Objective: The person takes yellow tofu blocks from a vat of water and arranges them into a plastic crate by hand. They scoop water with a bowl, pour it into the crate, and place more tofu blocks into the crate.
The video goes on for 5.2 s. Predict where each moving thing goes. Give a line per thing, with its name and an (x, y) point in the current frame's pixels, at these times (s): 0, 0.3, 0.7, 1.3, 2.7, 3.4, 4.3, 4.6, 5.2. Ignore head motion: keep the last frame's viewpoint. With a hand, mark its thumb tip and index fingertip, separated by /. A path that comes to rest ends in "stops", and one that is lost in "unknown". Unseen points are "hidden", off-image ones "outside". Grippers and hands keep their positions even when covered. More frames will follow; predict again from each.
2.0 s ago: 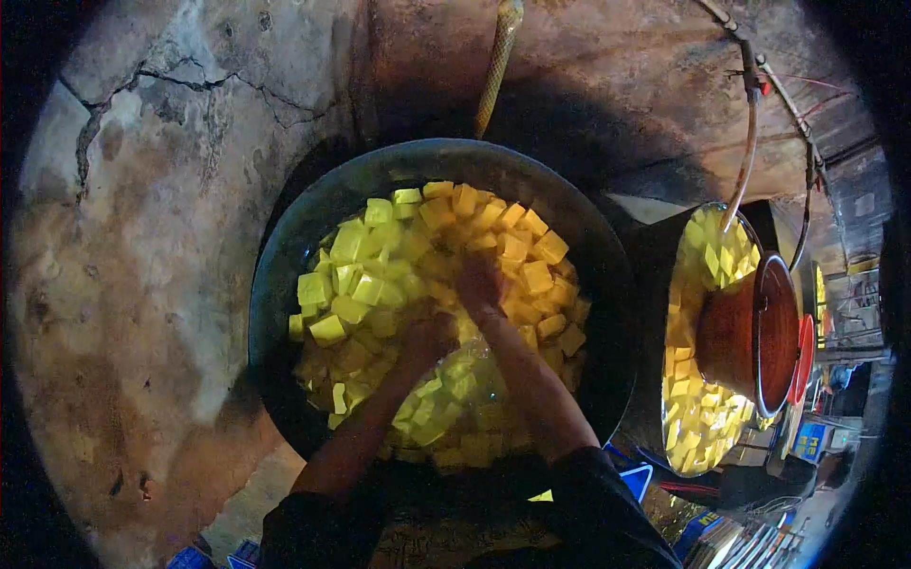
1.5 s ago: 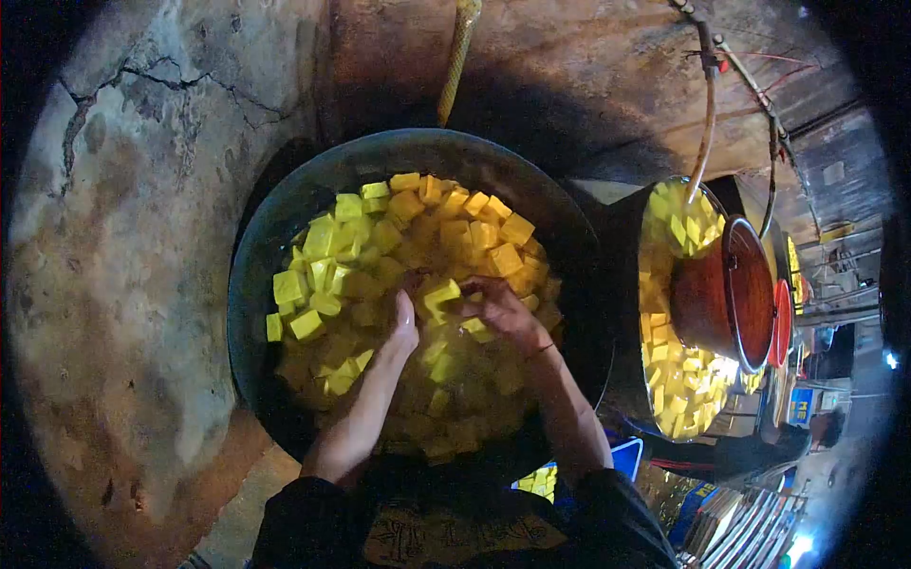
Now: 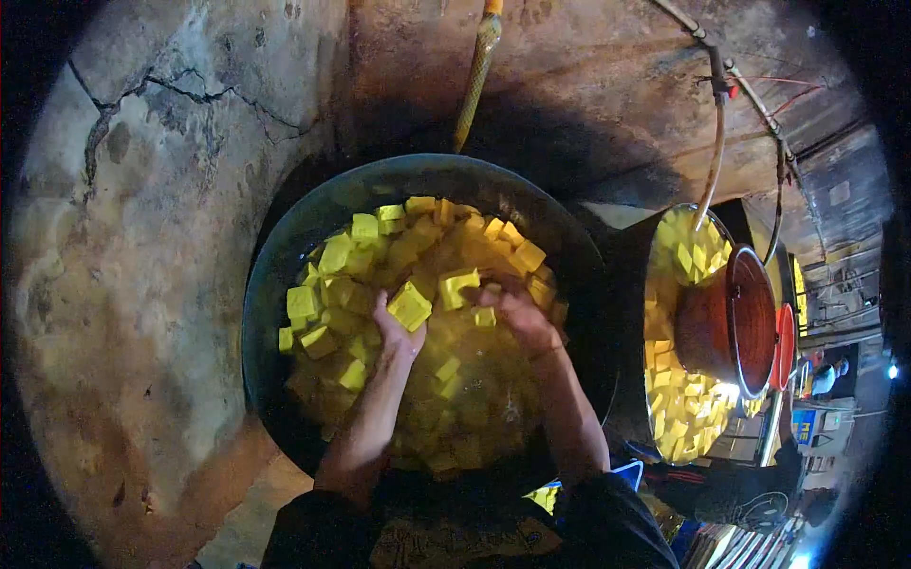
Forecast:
stack of yellow tofu blocks: (408, 306) (464, 325) (598, 428) (589, 510) hidden hidden hidden hidden hidden
stack of yellow tofu blocks: hidden hidden hidden hidden hidden (409, 292) (421, 312) (373, 274) (374, 282)
left hand: (374, 294)/(401, 277) (434, 294)/(459, 286) (588, 370)/(604, 365) (616, 466)/(628, 447) (438, 395)/(443, 372) (413, 298)/(406, 281) (393, 305)/(426, 295) (339, 266)/(363, 247) (340, 276)/(362, 259)
right hand: (491, 300)/(480, 268) (477, 340)/(486, 311) (608, 469)/(606, 388) (600, 508)/(588, 504) (467, 409)/(456, 396) (468, 296)/(477, 284) (445, 325)/(442, 305) (449, 376)/(444, 360) (435, 276)/(448, 261)

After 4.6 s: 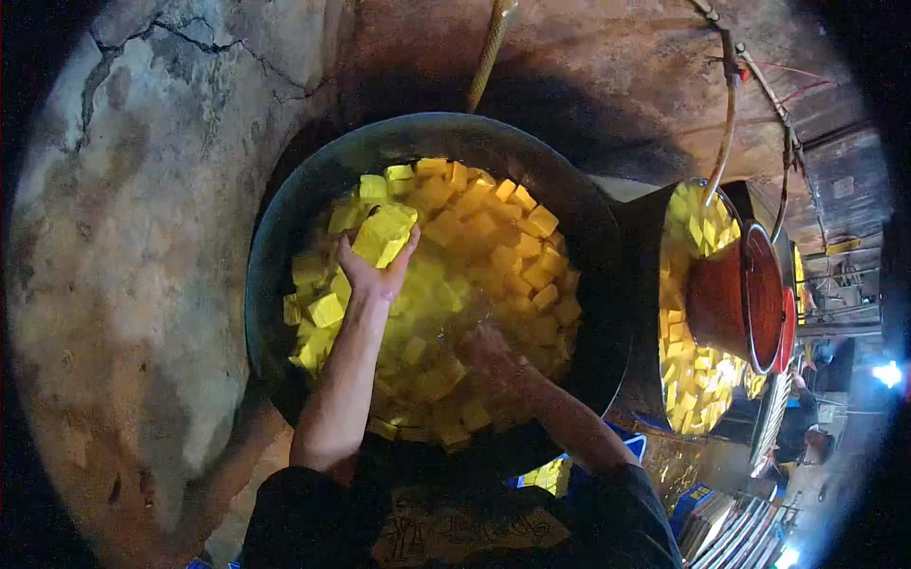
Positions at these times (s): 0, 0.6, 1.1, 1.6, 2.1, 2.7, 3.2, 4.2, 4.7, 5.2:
stack of yellow tofu blocks: (384, 235) (385, 244) (474, 287) (669, 440) (622, 460) hidden hidden hidden hidden hidden
left hand: (349, 227)/(374, 206) (349, 239)/(373, 220) (472, 278)/(475, 265) (668, 381)/(664, 374) (643, 437)/(668, 410) (610, 396)/(608, 349) (416, 356)/(429, 354) (453, 282)/(455, 265) (446, 262)/(461, 258) (417, 259)/(453, 243)
right hand: (460, 343)/(455, 326) (447, 240)/(459, 225) (489, 301)/(502, 282) (676, 476)/(679, 414) (630, 458)/(619, 453) (596, 441)/(601, 449) (511, 404)/(506, 380) (490, 262)/(484, 257) (481, 289)/(482, 264) (493, 293)/(505, 263)

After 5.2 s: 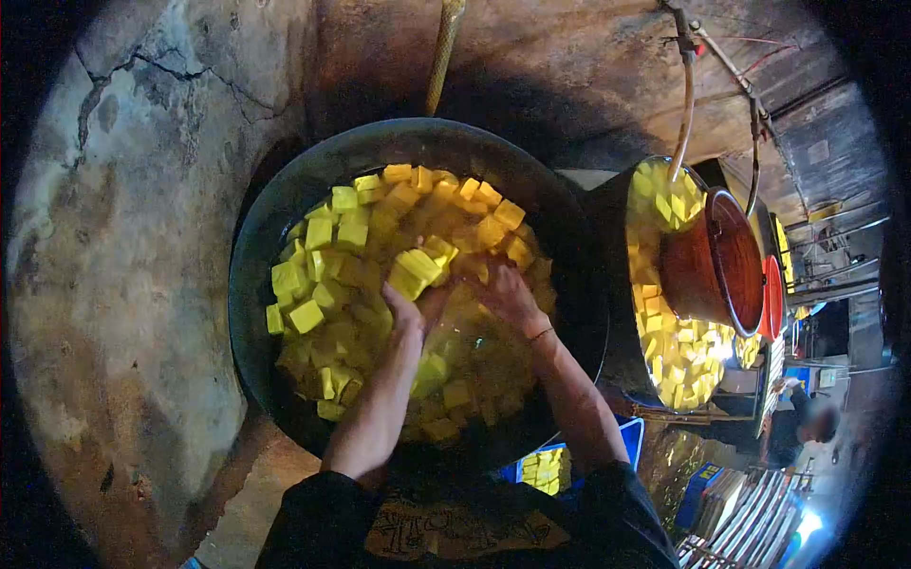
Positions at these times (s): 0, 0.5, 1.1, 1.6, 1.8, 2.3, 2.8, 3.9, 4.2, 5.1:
stack of yellow tofu blocks: (420, 267) (342, 243) (348, 257) (494, 313) (588, 374) (628, 475) (613, 474) (570, 481) hidden hidden
left hand: (387, 259)/(419, 240) (311, 241)/(329, 217) (318, 255)/(339, 234) (471, 283)/(496, 277) (586, 324)/(605, 333) (653, 453)/(646, 439) (593, 462)/(599, 460) (589, 471)/(602, 466) (627, 476)/(636, 469) (439, 300)/(429, 272)
right hand: (463, 285)/(473, 256) (407, 282)/(414, 267) (410, 298)/(404, 277) (496, 328)/(520, 290) (593, 403)/(608, 325) (640, 477)/(632, 467) (620, 475)/(613, 469) (589, 463)/(590, 467) (620, 451)/(620, 443) (459, 320)/(455, 300)

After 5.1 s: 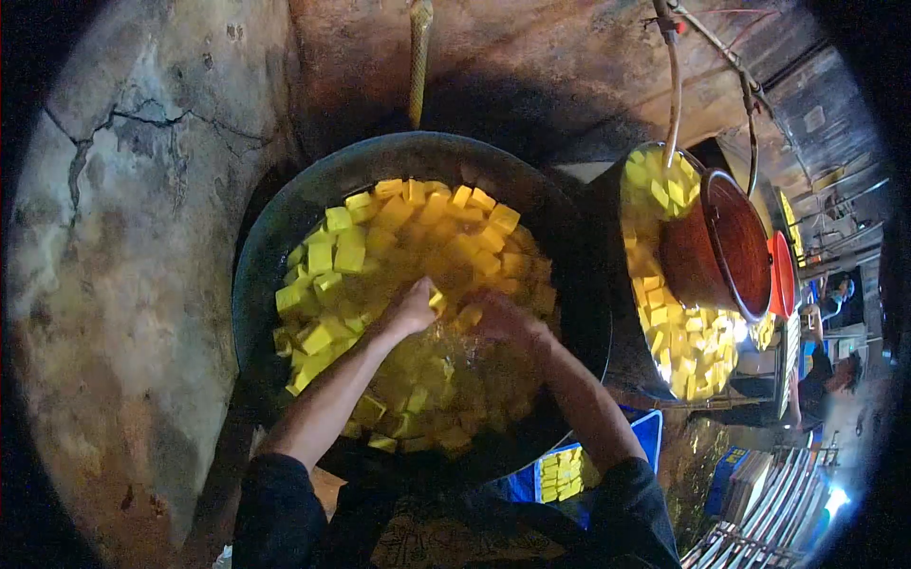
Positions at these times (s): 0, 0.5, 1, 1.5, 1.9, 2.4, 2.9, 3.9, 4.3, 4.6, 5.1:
stack of yellow tofu blocks: (436, 300) (443, 282) (440, 290) (385, 265) (324, 254) (338, 273) (456, 306) (697, 460) (633, 477) (626, 439) hidden
left hand: (440, 311)/(429, 284) (435, 274)/(430, 269) (419, 268)/(431, 264) (357, 263)/(375, 243) (295, 249)/(313, 227) (308, 274)/(326, 249) (419, 281)/(452, 270) (686, 441)/(693, 435) (648, 455)/(627, 446) (648, 442)/(638, 430) (655, 464)/(657, 441)
right hand: (461, 329)/(456, 309) (462, 255)/(471, 240) (447, 288)/(449, 272) (462, 317)/(472, 301) (410, 295)/(411, 281) (408, 310)/(401, 291) (470, 325)/(476, 292) (694, 483)/(725, 454) (641, 480)/(639, 465) (627, 437)/(628, 443) (612, 420)/(616, 435)

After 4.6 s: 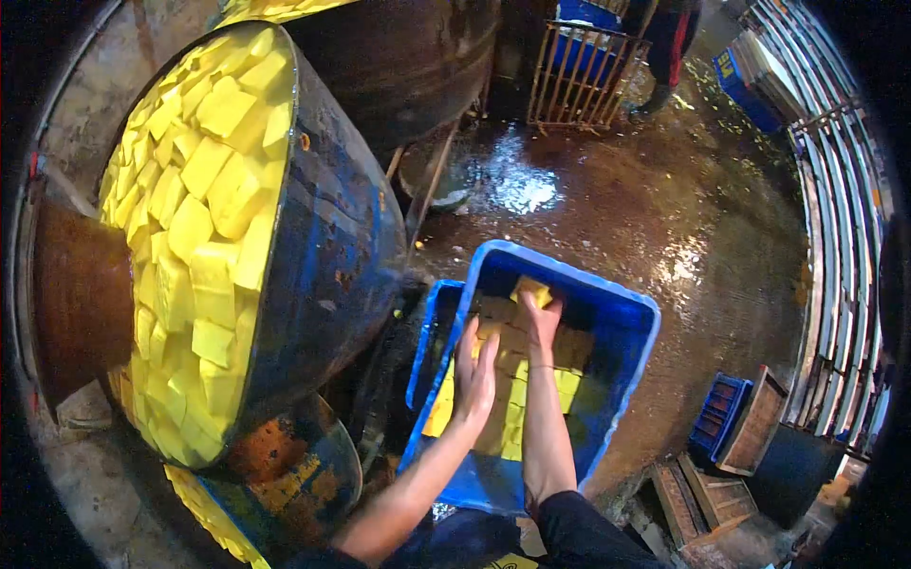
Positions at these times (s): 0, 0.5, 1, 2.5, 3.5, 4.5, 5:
stack of yellow tofu blocks: hidden hidden hidden (193, 489) (183, 537) (186, 538) (170, 521)
left hand: (493, 338)/(476, 322) (348, 533)/(330, 484) (254, 511)/(245, 499) (192, 484)/(200, 473) (191, 541)/(181, 530) (192, 540)/(182, 527) (173, 497)/(164, 490)
right hand: (522, 295)/(546, 286) (498, 286)/(531, 286) (218, 525)/(199, 510) (186, 492)/(182, 476) (189, 490)/(187, 484) (180, 534)/(180, 520) (168, 536)/(144, 508)

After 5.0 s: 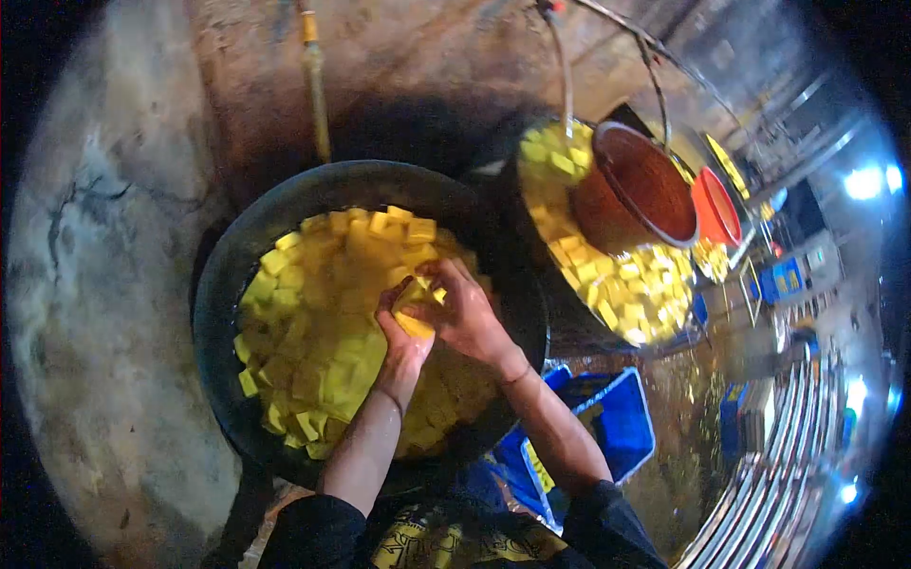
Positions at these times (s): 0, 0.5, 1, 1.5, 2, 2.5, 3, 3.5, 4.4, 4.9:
brown plastic bowl: (635, 189) (635, 189) (629, 199) (620, 208) outside (169, 488) (226, 458) (165, 483) outside (603, 498)
stack of yellow tofu blocks: (417, 307) (672, 394) (609, 431) (647, 427) hidden hidden hidden hidden hidden hidden
left hand: (390, 288)/(409, 277) (675, 323)/(652, 302) (678, 211)/(639, 187) (628, 327)/(592, 296) outside outside outside outside outside/(378, 567) (582, 479)/(586, 460)
right hand: (420, 317)/(433, 269) (685, 421)/(672, 380) (603, 427)/(611, 435) (628, 426)/(634, 422) outside (182, 508)/(168, 486) (206, 460)/(208, 450) (184, 515)/(184, 513) outside (605, 552)/(605, 549)

